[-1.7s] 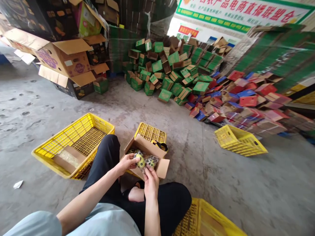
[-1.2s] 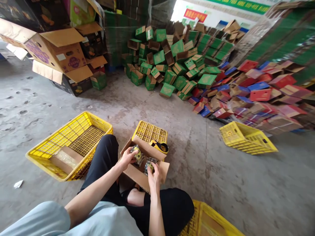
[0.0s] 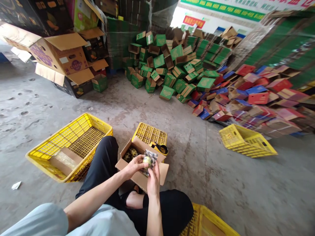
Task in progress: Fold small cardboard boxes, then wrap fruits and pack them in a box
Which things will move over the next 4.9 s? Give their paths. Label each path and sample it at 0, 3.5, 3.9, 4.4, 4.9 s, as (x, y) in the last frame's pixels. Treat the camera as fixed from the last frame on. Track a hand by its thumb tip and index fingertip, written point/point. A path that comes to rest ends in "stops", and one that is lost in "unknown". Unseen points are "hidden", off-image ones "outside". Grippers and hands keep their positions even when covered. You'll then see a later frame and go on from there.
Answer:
green fruit in dotted wrapper: (148, 161) (144, 160) (145, 157) (143, 155) (142, 151)
left hand: (148, 164)/(149, 159) (143, 166)/(145, 157) (143, 162)/(146, 155) (144, 159)/(144, 151) (142, 155)/(142, 148)
right hand: (150, 167)/(155, 157) (171, 233)/outside (156, 159)/(156, 156) unknown

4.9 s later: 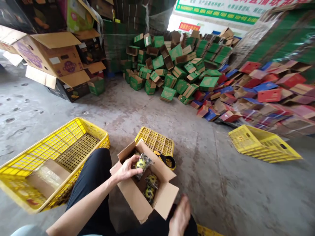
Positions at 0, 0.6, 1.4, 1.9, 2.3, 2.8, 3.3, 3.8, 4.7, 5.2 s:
green fruit in dotted wrapper: (142, 164) (146, 166) (149, 169) (149, 167) (151, 170) (151, 168) (150, 164) (150, 165) (155, 169) (152, 167)
left hand: (142, 170)/(143, 159) (140, 160)/(142, 158) (140, 153)/(146, 159) (144, 164)/(144, 152) (145, 162)/(149, 162) (144, 156)/(148, 158) (143, 157)/(147, 158) (144, 159)/(147, 156) (144, 164)/(149, 157) (143, 165)/(146, 158)

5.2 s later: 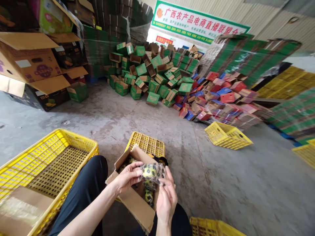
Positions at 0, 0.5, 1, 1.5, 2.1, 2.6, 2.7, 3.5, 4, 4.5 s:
green fruit in dotted wrapper: (151, 172) (150, 177) (147, 175) (151, 179) (150, 175) (150, 177) (150, 177) (151, 180) (150, 176) (148, 174)
left hand: (142, 171)/(142, 164) (142, 171)/(143, 166) (140, 165)/(142, 165) (144, 173)/(145, 168) (144, 175)/(143, 159) (147, 174)/(147, 169) (147, 174)/(147, 170) (145, 167)/(147, 168) (144, 166)/(146, 169) (144, 173)/(140, 156)
right hand: (162, 184)/(159, 182) (161, 178)/(163, 172) (160, 178)/(160, 177) (162, 184)/(162, 186) (163, 178)/(163, 171) (159, 180)/(158, 178) (159, 180)/(159, 177) (162, 179)/(160, 179) (152, 184)/(150, 181) (160, 185)/(162, 175)

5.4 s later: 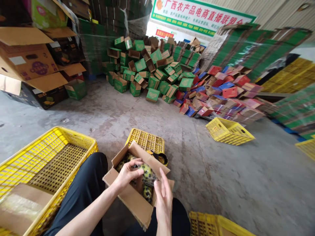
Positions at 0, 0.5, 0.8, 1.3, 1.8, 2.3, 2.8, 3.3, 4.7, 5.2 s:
left hand: (144, 170)/(143, 165) (144, 170)/(141, 156) (147, 178)/(142, 155) (147, 176)/(149, 166) (148, 183)/(148, 169) (145, 177)/(148, 166) (145, 172)/(146, 165) (144, 170)/(146, 165) (141, 163)/(143, 161) (146, 180)/(149, 165)
right hand: (156, 179)/(160, 169) (153, 178)/(156, 170) (154, 176)/(163, 170) (155, 176)/(162, 170) (149, 174)/(150, 171) (153, 173)/(152, 170) (150, 176)/(148, 175) (155, 176)/(153, 175) (156, 175)/(154, 171) (161, 174)/(158, 175)

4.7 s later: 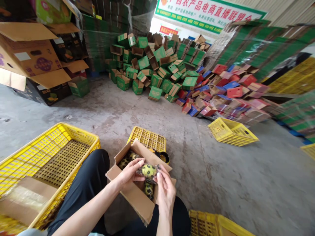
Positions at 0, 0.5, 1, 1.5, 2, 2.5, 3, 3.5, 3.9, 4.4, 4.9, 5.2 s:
green fruit in dotted wrapper: (149, 171) (152, 173) (151, 171) (145, 164) (135, 163) (135, 161) (133, 157) stops
green fruit in dotted wrapper: hidden hidden hidden hidden (147, 178) (152, 169) (153, 171) (150, 173) (149, 174) (150, 172) (149, 168) (151, 171)
left hand: (144, 160)/(145, 159) (149, 178)/(151, 163) (148, 167)/(147, 170) (143, 162)/(142, 160) (129, 163)/(132, 152) (134, 166)/(138, 159) (146, 170)/(146, 167) (145, 168)/(141, 168) (144, 165)/(143, 167) (145, 176)/(148, 163) (145, 171)/(145, 161) (146, 171)/(147, 164)
right hand: (159, 173)/(157, 169) (164, 172)/(160, 173) (160, 173)/(158, 171) (163, 172)/(160, 169) (151, 181)/(146, 174) (157, 170)/(157, 172) (160, 174)/(161, 172) (160, 174)/(159, 172) (160, 173)/(159, 174) (162, 173)/(160, 173) (160, 174)/(159, 168) (161, 173)/(160, 171)

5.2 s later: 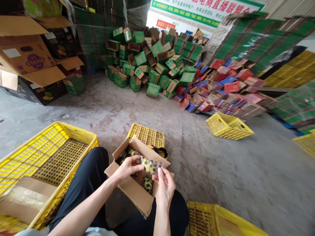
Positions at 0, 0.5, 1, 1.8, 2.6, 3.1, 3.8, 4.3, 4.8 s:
green fruit in dotted wrapper: (150, 166) (150, 166) (149, 164) (149, 164) (147, 168) (150, 168) (146, 162) (149, 166) (145, 160)
left hand: (145, 167)/(146, 160) (144, 167)/(147, 155) (143, 163)/(144, 158) (146, 168)/(147, 157) (143, 155)/(141, 159) (145, 159)/(145, 151) (143, 157)/(143, 159) (144, 159)/(146, 157) (140, 154)/(140, 157)
right hand: (159, 167)/(159, 166) (159, 167)/(158, 166) (158, 169)/(160, 162) (158, 170)/(157, 166) (156, 170)/(155, 166) (159, 169)/(158, 166) (155, 169)/(155, 164) (158, 169)/(156, 168) (146, 176)/(146, 172)

